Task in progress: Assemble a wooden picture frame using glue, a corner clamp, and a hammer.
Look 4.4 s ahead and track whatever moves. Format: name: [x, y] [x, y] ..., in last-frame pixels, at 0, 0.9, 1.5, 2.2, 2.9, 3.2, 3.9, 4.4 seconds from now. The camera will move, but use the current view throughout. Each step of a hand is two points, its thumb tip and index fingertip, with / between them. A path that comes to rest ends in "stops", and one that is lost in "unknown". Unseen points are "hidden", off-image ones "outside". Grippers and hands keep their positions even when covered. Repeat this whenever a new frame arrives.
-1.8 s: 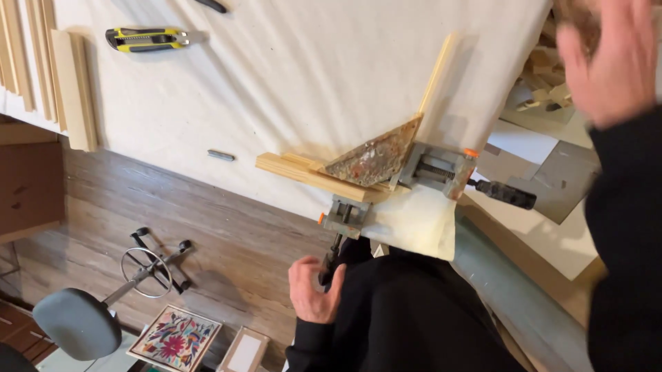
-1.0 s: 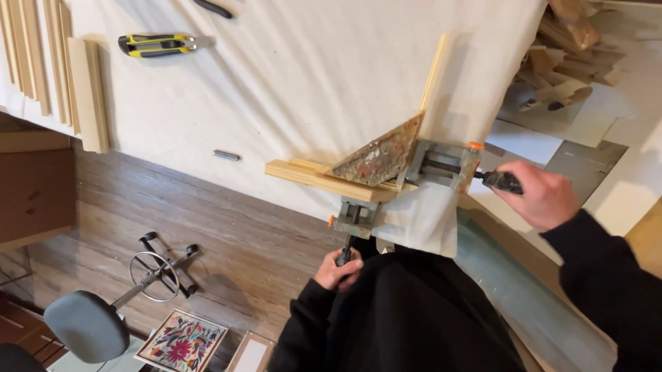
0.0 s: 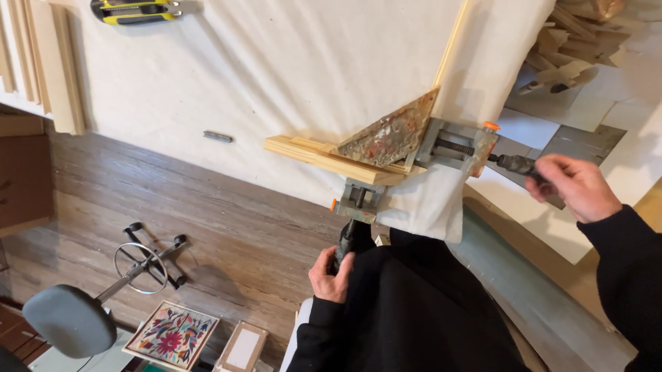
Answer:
paint-stained triangular plate: [392, 135] [389, 132] [358, 87] [354, 78] stops
L-shaped wooden frame half: [440, 76] [440, 76] [440, 76] [402, 147] outside outside [42, 152] [51, 121]
yellow and black utility knife: [134, 9] [134, 9] [134, 9] [134, 9] [134, 9] [134, 9] [134, 9] [155, 25]
black clamp screw handle: [525, 166] [546, 174] stops
black clamp screw handle: [342, 251] [346, 259] [348, 265] stops
left hand: [349, 254]/[341, 250] [387, 175]/[344, 131] [358, 127]/[308, 70] [338, 198]/[341, 181] outside outside [99, 211]/[88, 202] [125, 187]/[115, 180]
right hand: [544, 166]/[533, 176] [528, 187]/[565, 159] [519, 145]/[531, 126] [423, 100]/[419, 91] [15, 204]/[10, 130] outside [98, 37]/[124, 49] [102, 48]/[80, 9]

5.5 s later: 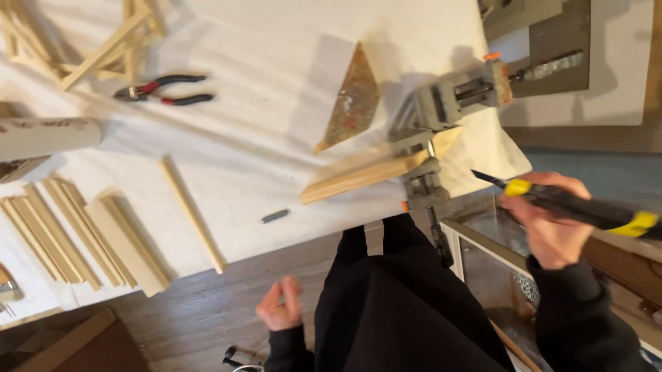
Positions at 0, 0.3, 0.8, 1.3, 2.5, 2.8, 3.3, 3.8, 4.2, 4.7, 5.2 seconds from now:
yellow and black utility knife: [579, 207] [486, 194] [476, 209] [479, 202] [475, 211] [480, 201] [480, 204] [528, 191] [430, 214] [207, 174] [164, 168]
thick mitered wooden block: [364, 177] [346, 186] [343, 190] [342, 194] [339, 192] [339, 192] [336, 195] [350, 181] stops
left hand: [288, 282]/[288, 283] [406, 196]/[406, 172] [405, 191]/[413, 164] [406, 191]/[413, 164] [401, 189]/[411, 165] [402, 191]/[412, 165] [399, 191]/[409, 166] [447, 226]/[432, 208] [290, 287]/[300, 287] outside outside
right hand: [531, 195]/[540, 185] [454, 174]/[467, 156] [454, 182]/[444, 160] [454, 179]/[443, 162] [457, 182]/[441, 163] [455, 180]/[442, 163] [456, 182]/[441, 168] [479, 200]/[470, 189] [391, 242]/[381, 232] [205, 202]/[198, 165] [192, 186]/[173, 166]

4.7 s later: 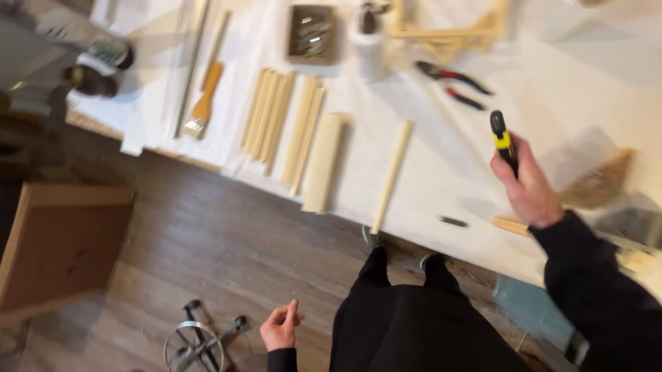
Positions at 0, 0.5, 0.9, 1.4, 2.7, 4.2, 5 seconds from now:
yellow and black utility knife: [504, 144] [433, 115] [441, 93] stops
pair of mitered wooden strips: hidden hidden [295, 116] [289, 106] [307, 135] [428, 204] [432, 217]
left hand: [292, 298]/[293, 301] [272, 218]/[270, 224] [301, 140]/[297, 134] [293, 132]/[285, 127] [305, 147]/[300, 149] [405, 231]/[408, 203] [442, 227]/[452, 200]
right hand: [492, 160]/[501, 134] [442, 141]/[448, 119] [437, 192]/[438, 176] [423, 201]/[421, 189] [373, 176]/[376, 154] [448, 200]/[454, 176] [462, 218]/[475, 189]

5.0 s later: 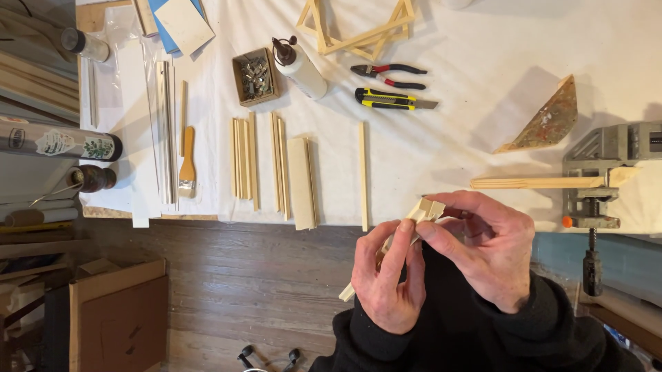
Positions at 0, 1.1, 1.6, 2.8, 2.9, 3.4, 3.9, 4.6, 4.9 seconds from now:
thick mitered wooden block: [538, 183] [538, 183] [538, 183] [538, 183] [538, 183] [538, 183] [542, 201] [514, 190] [496, 184]
pair of mitered wooden strips: [398, 236] [390, 237] [382, 240] [345, 259] [347, 256] [351, 237] [383, 210] [365, 240] [345, 249]
left hand: [412, 241]/[407, 218] [401, 243]/[393, 222] [391, 242]/[378, 226] [346, 283]/[329, 257] [344, 277]/[327, 250] [359, 244]/[349, 224] [384, 227]/[379, 202] [364, 255]/[358, 232] [351, 260]/[340, 237]
right hand: [428, 227]/[431, 196] [414, 246]/[420, 215] [408, 232]/[427, 216] [367, 253]/[365, 239] [375, 248]/[372, 241] [380, 236]/[371, 209] [583, 214]/[586, 194] [517, 223]/[510, 197] [521, 202]/[507, 183]

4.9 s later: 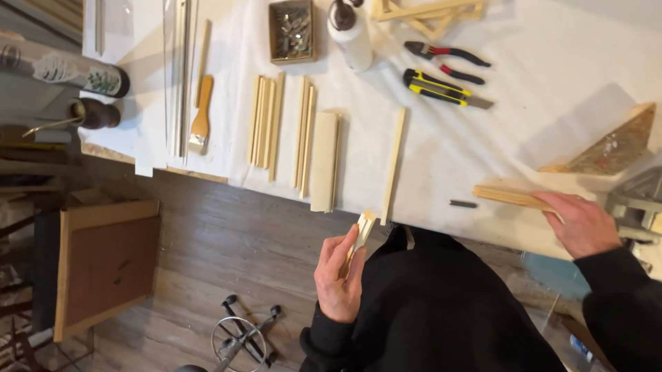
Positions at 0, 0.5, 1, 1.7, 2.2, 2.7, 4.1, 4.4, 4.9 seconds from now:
thick mitered wooden block: [528, 199] [493, 232] stops
pair of mitered wooden strips: [358, 240] [318, 254] [266, 274] [263, 289] [253, 290] [256, 287] [239, 328] [250, 307] [243, 308]
flat beige sanding block: [326, 162] [326, 162] [343, 183] [272, 272] [267, 322] [270, 317] [334, 242] [267, 336] [352, 169]
left hand: [361, 252]/[355, 227] [324, 262]/[310, 244] [273, 283]/[265, 269] [263, 305]/[257, 286] [250, 334]/[242, 308] [251, 332]/[248, 309] [244, 342]/[230, 326] [238, 351]/[236, 317] [251, 319]/[237, 304]
right hand: [545, 221]/[536, 198] [343, 192]/[361, 159] [335, 202]/[345, 167] [308, 286]/[274, 283] [302, 326]/[250, 334] [297, 334]/[247, 337] [373, 261]/[329, 257] [295, 342]/[241, 357] [352, 177]/[350, 145]

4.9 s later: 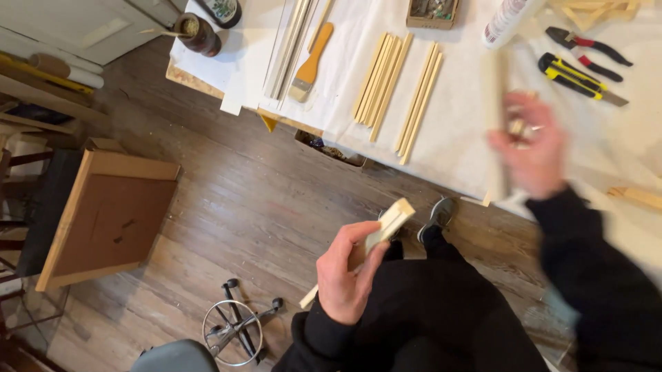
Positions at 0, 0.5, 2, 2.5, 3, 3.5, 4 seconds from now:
pair of mitered wooden strips: [379, 232] [395, 228] [451, 251] [458, 251] stops
flat beige sanding block: [498, 126] [467, 121] stops
left hand: [384, 247]/[375, 227] [403, 235]/[394, 224] [466, 254]/[473, 237] [472, 252]/[492, 244] [472, 247]/[481, 236] [468, 247]/[472, 233] [467, 249]/[471, 237]
right hand: [491, 135]/[506, 99] [441, 150]/[447, 130] [497, 262]/[485, 235] [507, 261]/[493, 232] [486, 259]/[493, 229] [483, 253]/[492, 229] [482, 253]/[489, 233]

